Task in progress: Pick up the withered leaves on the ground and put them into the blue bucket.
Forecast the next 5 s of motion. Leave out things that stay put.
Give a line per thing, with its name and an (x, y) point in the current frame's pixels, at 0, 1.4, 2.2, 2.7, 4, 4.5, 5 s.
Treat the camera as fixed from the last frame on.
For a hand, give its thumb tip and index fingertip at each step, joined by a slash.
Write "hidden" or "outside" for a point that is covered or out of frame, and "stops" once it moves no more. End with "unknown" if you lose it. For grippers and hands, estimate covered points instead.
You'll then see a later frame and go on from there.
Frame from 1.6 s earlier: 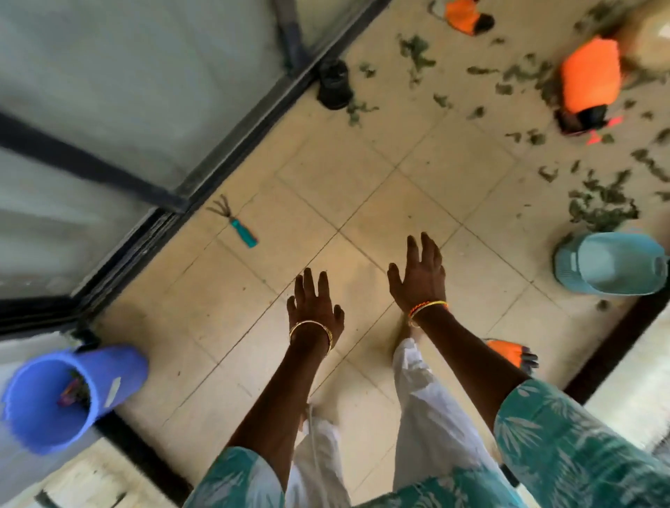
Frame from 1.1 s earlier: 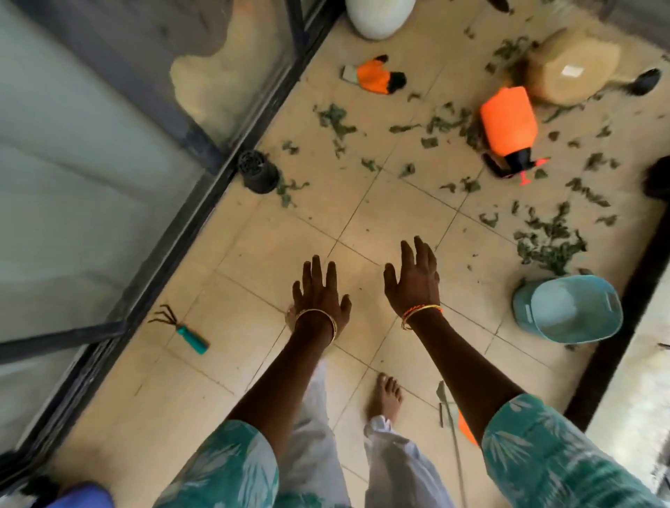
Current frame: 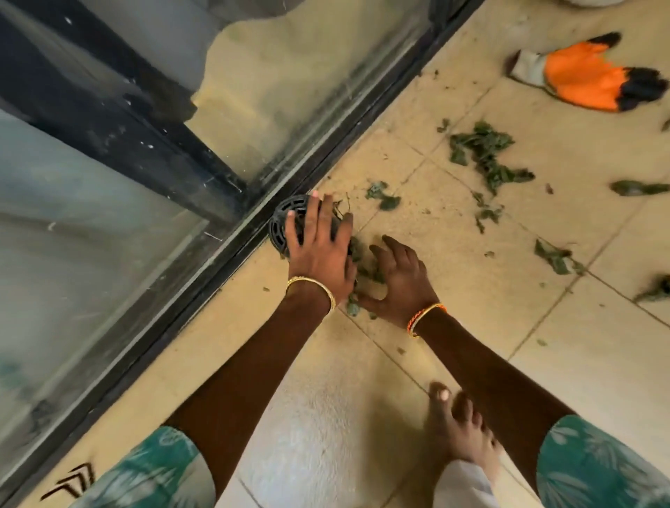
black plastic plant pot: (301, 225) (208, 322) stops
bunch of withered leaves: (361, 267) hidden (293, 263) (296, 260) (312, 271) (325, 256) (351, 266)
left hand: (347, 255)/(339, 205) (282, 292)/(277, 269) (283, 251)/(283, 264) (278, 249)/(292, 258) (304, 244)/(313, 265) (322, 233)/(324, 251) (357, 249)/(364, 256)
right hand: (358, 298)/(374, 248) (303, 262)/(280, 242) (302, 237)/(300, 221) (332, 230)/(321, 226) (317, 268)/(306, 264) (390, 220)/(365, 193) (383, 253)/(373, 243)

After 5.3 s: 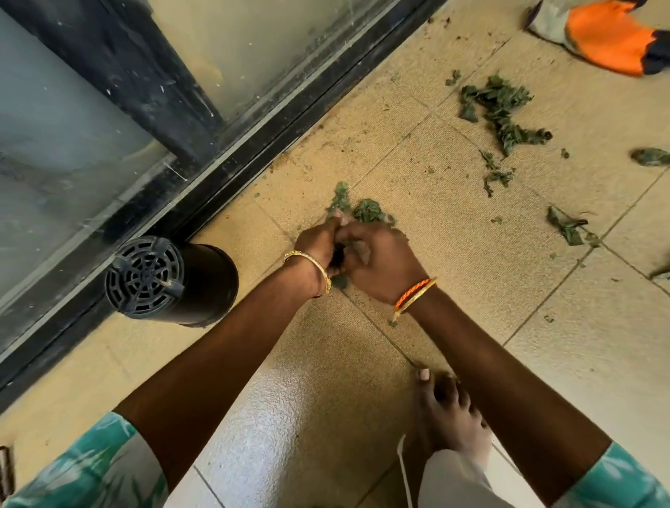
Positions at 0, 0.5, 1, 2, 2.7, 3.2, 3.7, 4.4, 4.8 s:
bunch of withered leaves: (337, 255) (289, 243) (307, 264) (333, 240) (300, 246) (323, 245) (417, 238) (488, 229) (496, 246)
left hand: (338, 214)/(349, 235) (301, 220)/(291, 237) (313, 232)/(329, 243) (333, 203)/(346, 227) (312, 226)/(303, 235) (336, 234)/(341, 231) (438, 224)/(443, 235) (502, 201)/(502, 224) (512, 227)/(510, 238)
right hand: (351, 247)/(334, 243) (337, 232)/(326, 205) (315, 264)/(307, 248) (396, 240)/(384, 231) (363, 270)/(365, 233) (387, 324)/(371, 306) (481, 263)/(480, 254) (530, 228)/(547, 202) (561, 296)/(565, 274)

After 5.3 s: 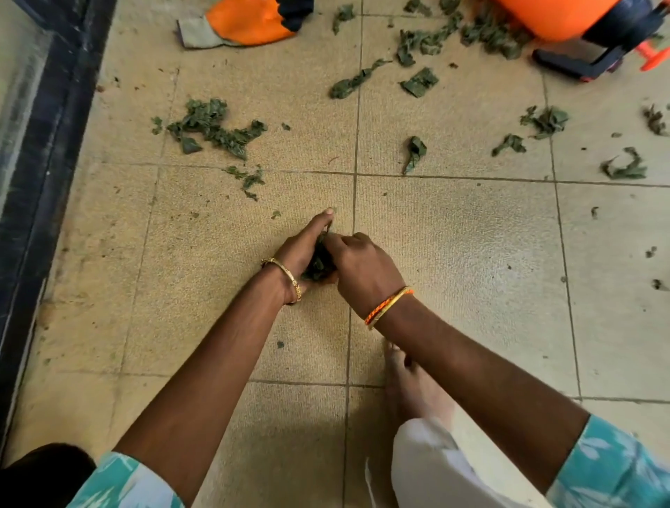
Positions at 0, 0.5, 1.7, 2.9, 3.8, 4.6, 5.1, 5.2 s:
bunch of withered leaves: (321, 260) (323, 242) (369, 234) (452, 175) (439, 187) (514, 204) (515, 210) (513, 216)
left hand: (341, 214)/(344, 240) (335, 214)/(342, 226) (391, 210)/(378, 221) (471, 149)/(474, 163) (466, 162)/(468, 178) (537, 171)/(531, 195) (538, 199)/(539, 196) (541, 203)/(540, 205)
right hand: (342, 261)/(328, 234) (404, 183)/(418, 144) (449, 194)/(454, 180) (530, 153)/(535, 137) (512, 160)/(506, 152) (595, 180)/(644, 159) (600, 199)/(593, 195) (599, 207)/(592, 201)

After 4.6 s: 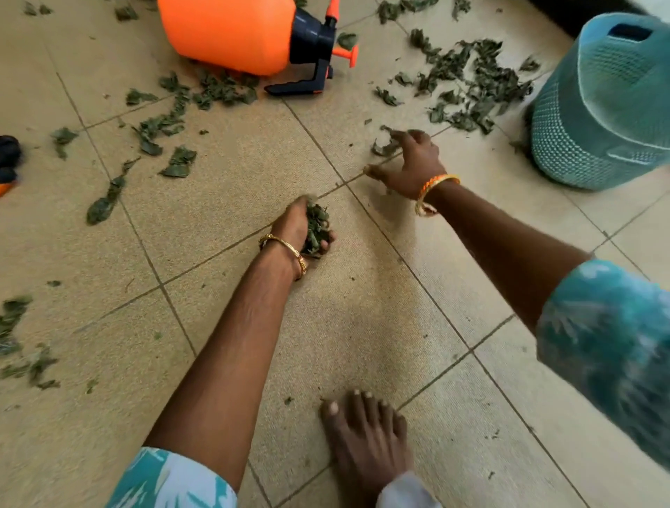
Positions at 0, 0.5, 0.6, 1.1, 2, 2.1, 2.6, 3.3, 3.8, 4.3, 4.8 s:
bunch of withered leaves: (316, 228) (321, 233) (324, 237) (380, 218) (310, 251) (321, 254) (299, 276) (338, 258) (397, 203) (465, 172) (497, 164)
teal plastic basket: (605, 103) (605, 103) (605, 103) (605, 103) (605, 103) (605, 103) (605, 103) (605, 103) (605, 103) (605, 103) outside
left hand: (315, 192)/(321, 216) (333, 212)/(329, 211) (337, 214)/(337, 217) (394, 190)/(401, 198) (306, 224)/(316, 229) (315, 227)/(323, 233) (289, 250)/(300, 257) (329, 238)/(343, 235) (389, 166)/(403, 179) (464, 144)/(475, 153) (500, 138)/(511, 147)
right hand: (367, 170)/(391, 134) (385, 179)/(381, 176) (387, 186)/(381, 183) (419, 186)/(418, 176) (409, 222)/(450, 193) (419, 235)/(461, 208) (299, 213)/(299, 175) (358, 230)/(351, 234) (424, 160)/(416, 153) (557, 115)/(577, 76) (650, 147)/(640, 143)

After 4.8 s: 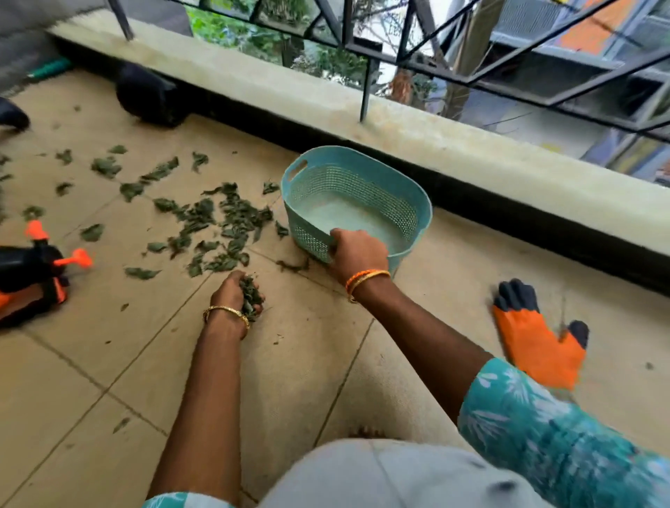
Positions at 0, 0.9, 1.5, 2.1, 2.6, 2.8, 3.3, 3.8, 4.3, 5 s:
bunch of withered leaves: (250, 296) (264, 302) (274, 301) (292, 280) (283, 284) (279, 287) (279, 294) (300, 309) (277, 306) (233, 326)
teal plastic basket: (355, 212) (466, 250) stops
colourful wrapper: hidden (347, 223) (351, 222) (296, 257) (288, 279) (281, 282) (281, 289) (302, 304) (279, 303) (234, 326)
left hand: (243, 272)/(251, 280) (266, 276)/(267, 287) (276, 275)/(277, 284) (292, 246)/(306, 254) (281, 262)/(287, 264) (273, 259)/(275, 269) (274, 274)/(279, 275) (293, 271)/(307, 283) (274, 277)/(280, 286) (224, 305)/(238, 310)
right hand: (342, 245)/(339, 241) (366, 228)/(364, 195) (366, 222)/(358, 213) (299, 268)/(296, 264) (327, 220)/(325, 211) (315, 213)/(320, 191) (333, 248)/(322, 243) (301, 279)/(293, 273) (307, 274)/(328, 247) (262, 291)/(250, 289)

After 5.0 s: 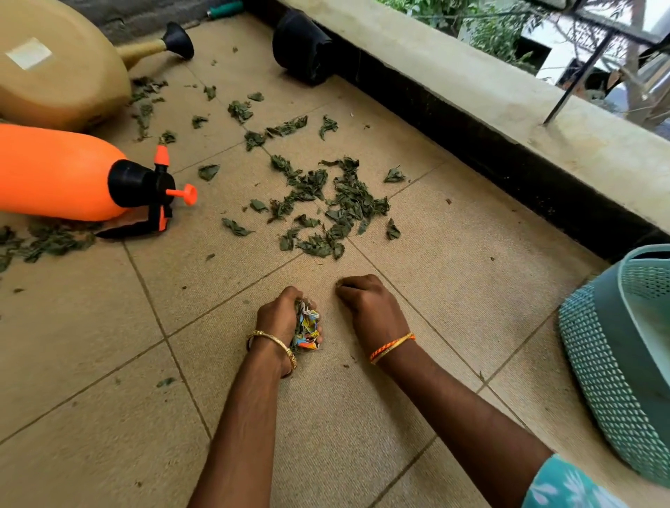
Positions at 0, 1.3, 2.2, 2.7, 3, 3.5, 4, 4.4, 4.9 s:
bunch of withered leaves: (305, 325) (276, 311) (276, 313) (250, 320) (258, 314) (262, 309) (258, 313) (271, 305) (285, 279)
colourful wrapper: (307, 328) (280, 313) (276, 326) (249, 328) (257, 320) (263, 314) (257, 321) (272, 315) (285, 290)
left hand: (303, 296)/(317, 310) (274, 283)/(290, 286) (266, 270)/(287, 292) (244, 287)/(256, 298) (250, 281)/(271, 283) (251, 276)/(267, 291) (253, 276)/(265, 297) (269, 275)/(283, 289) (278, 248)/(295, 271)
right hand: (348, 297)/(335, 288) (307, 249)/(316, 223) (285, 269)/(282, 250) (296, 250)/(286, 239) (301, 253)/(290, 242) (324, 273)/(313, 261) (293, 305)/(287, 302) (289, 291)/(290, 285) (348, 216)/(352, 195)

